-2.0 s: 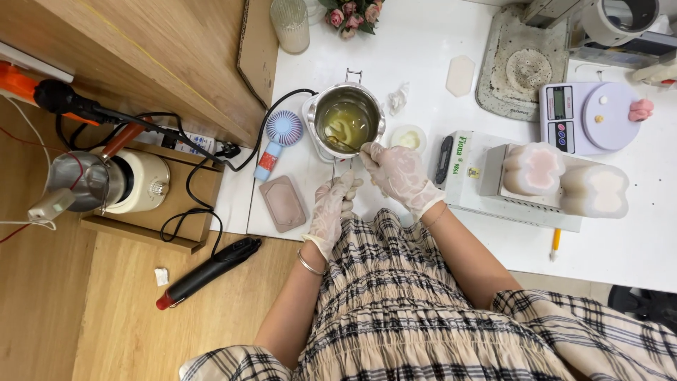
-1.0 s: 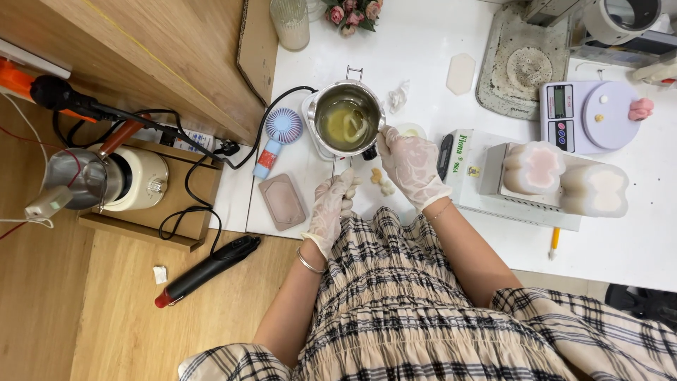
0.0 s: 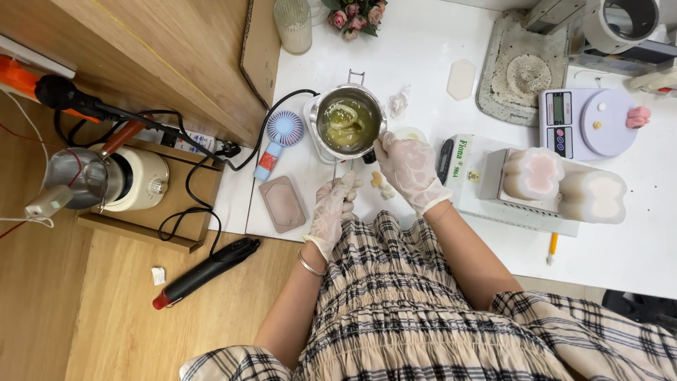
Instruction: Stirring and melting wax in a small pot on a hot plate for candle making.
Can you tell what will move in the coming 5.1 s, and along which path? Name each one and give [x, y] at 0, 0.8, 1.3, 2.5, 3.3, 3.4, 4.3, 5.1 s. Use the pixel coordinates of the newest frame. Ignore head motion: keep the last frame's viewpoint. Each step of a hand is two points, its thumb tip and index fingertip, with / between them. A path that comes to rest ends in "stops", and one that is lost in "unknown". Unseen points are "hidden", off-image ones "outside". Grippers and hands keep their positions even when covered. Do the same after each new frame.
thin metal stirring spoon: [368, 134] [366, 131] [378, 123] [367, 134] [362, 137] [368, 142] [368, 144] [374, 129]
right hand: [377, 142]/[383, 145] [375, 138]/[381, 137] [386, 131]/[395, 140] [380, 134]/[385, 144] [370, 145]/[380, 147] [370, 146]/[381, 149] [373, 146]/[384, 150] [378, 135]/[388, 138]

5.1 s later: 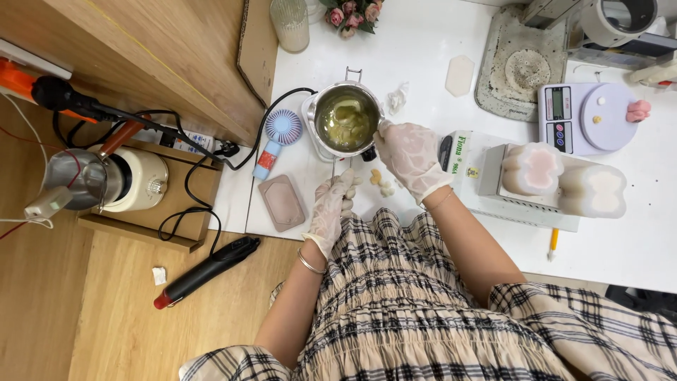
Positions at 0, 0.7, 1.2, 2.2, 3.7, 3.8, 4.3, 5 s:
thin metal stirring spoon: [370, 129] [374, 117] [375, 132] [354, 88] [362, 101] [360, 100] [362, 97] [366, 99]
left hand: [349, 173]/[358, 184] [337, 180]/[325, 176] [330, 178]/[316, 173] [332, 175]/[326, 176] [335, 172]/[329, 179] stops
right hand: [375, 135]/[385, 138] [381, 117]/[391, 114] [380, 137]/[386, 132] [372, 85]/[380, 79] [391, 99]/[402, 98] [391, 100]/[402, 100] [391, 90]/[405, 90] [383, 103]/[390, 88]

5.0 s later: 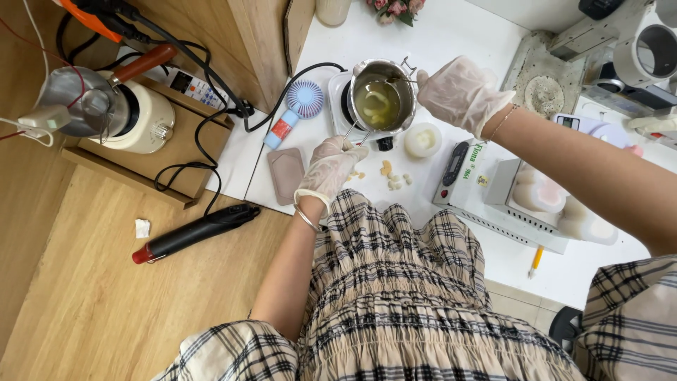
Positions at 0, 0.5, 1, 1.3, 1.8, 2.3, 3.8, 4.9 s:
small stainless steel melting pot: [383, 96] [382, 95] [384, 96] [387, 100] [381, 98] [379, 100] [382, 108] [381, 114]
thin metal stirring spoon: [406, 80] [411, 89] [410, 97] [410, 107] [398, 126] [410, 97] [402, 90] [391, 91]
left hand: [367, 149]/[358, 156] [366, 150]/[357, 157] [366, 151]/[356, 157] [367, 154]/[357, 161] [364, 154]/[354, 160] [363, 154]/[355, 160] [329, 136]/[326, 113] [327, 141]/[326, 117]
right hand: [425, 87]/[432, 74] [426, 95]/[438, 84] [436, 111]/[446, 114] [432, 108]/[444, 113] [420, 122]/[421, 122] [438, 104]/[447, 100] [418, 89]/[427, 95] [412, 89]/[415, 89]

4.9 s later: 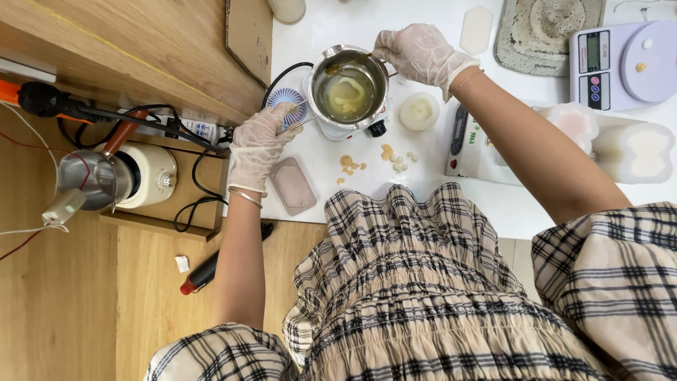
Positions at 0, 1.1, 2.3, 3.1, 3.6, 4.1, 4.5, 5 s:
small stainless steel melting pot: [348, 88] [351, 93] [353, 97] [353, 98] [355, 98] [355, 102] [357, 103] [360, 103]
thin metal stirring spoon: [354, 60] [350, 67] [355, 77] [364, 71] [363, 71] [357, 77] stops
left hand: [301, 130]/[292, 107] [302, 130]/[296, 110] [303, 129]/[297, 111] [310, 134]/[298, 108] [312, 134]/[299, 108] stops
right hand: [375, 52]/[381, 50] [368, 63]/[367, 57] [378, 75]/[380, 69] [383, 72]/[389, 63] [385, 73]/[385, 65] [378, 75]/[383, 66] [382, 76]/[378, 67] [380, 75]/[378, 68]

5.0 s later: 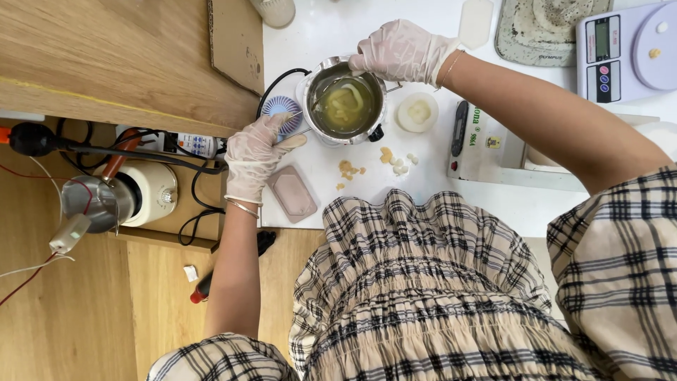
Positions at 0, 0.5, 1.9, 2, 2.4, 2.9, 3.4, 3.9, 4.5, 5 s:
thin metal stirring spoon: [338, 78] [334, 87] [348, 83] [345, 81] [352, 79] [364, 77] [355, 73] [352, 78] [341, 80] [341, 83]
right hand: [364, 69]/[361, 62] [358, 67]/[353, 65] [375, 78]/[372, 74] [374, 74]/[372, 68] [382, 76]/[381, 69] [395, 71]/[392, 68] [383, 70]/[381, 62] [379, 68]/[376, 64] [367, 63]/[362, 60] [366, 68]/[360, 65]

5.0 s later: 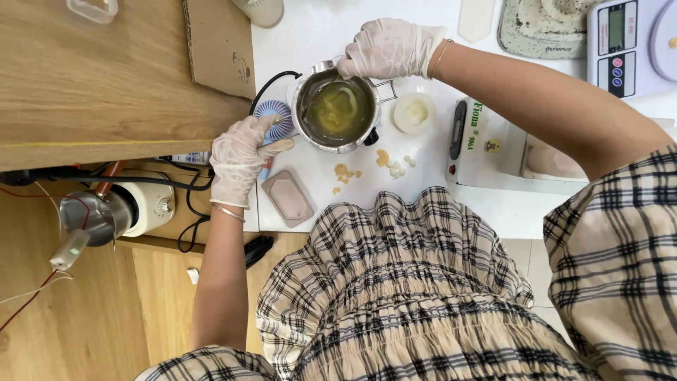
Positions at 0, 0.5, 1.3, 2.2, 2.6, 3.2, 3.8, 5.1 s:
small stainless steel melting pot: [335, 107] [338, 107] [342, 110] [338, 90] [341, 90] [338, 78] [347, 78] [353, 82]
thin metal stirring spoon: [329, 81] [328, 84] [340, 112] [383, 88] [373, 97] [363, 107] [359, 108] [338, 119]
left hand: [293, 145]/[277, 119] [295, 145]/[280, 118] [298, 146]/[284, 120] [316, 157]/[307, 150] [325, 162]/[326, 163] [333, 153]/[331, 155] [335, 152]/[334, 152] [342, 158]/[340, 150]
right hand: [355, 66]/[349, 63] [355, 69]/[348, 68] [368, 75]/[356, 76] [400, 94]/[403, 84] [387, 96]/[394, 104] [376, 112]/[377, 118] [378, 115]/[375, 117] [349, 132]/[351, 136]

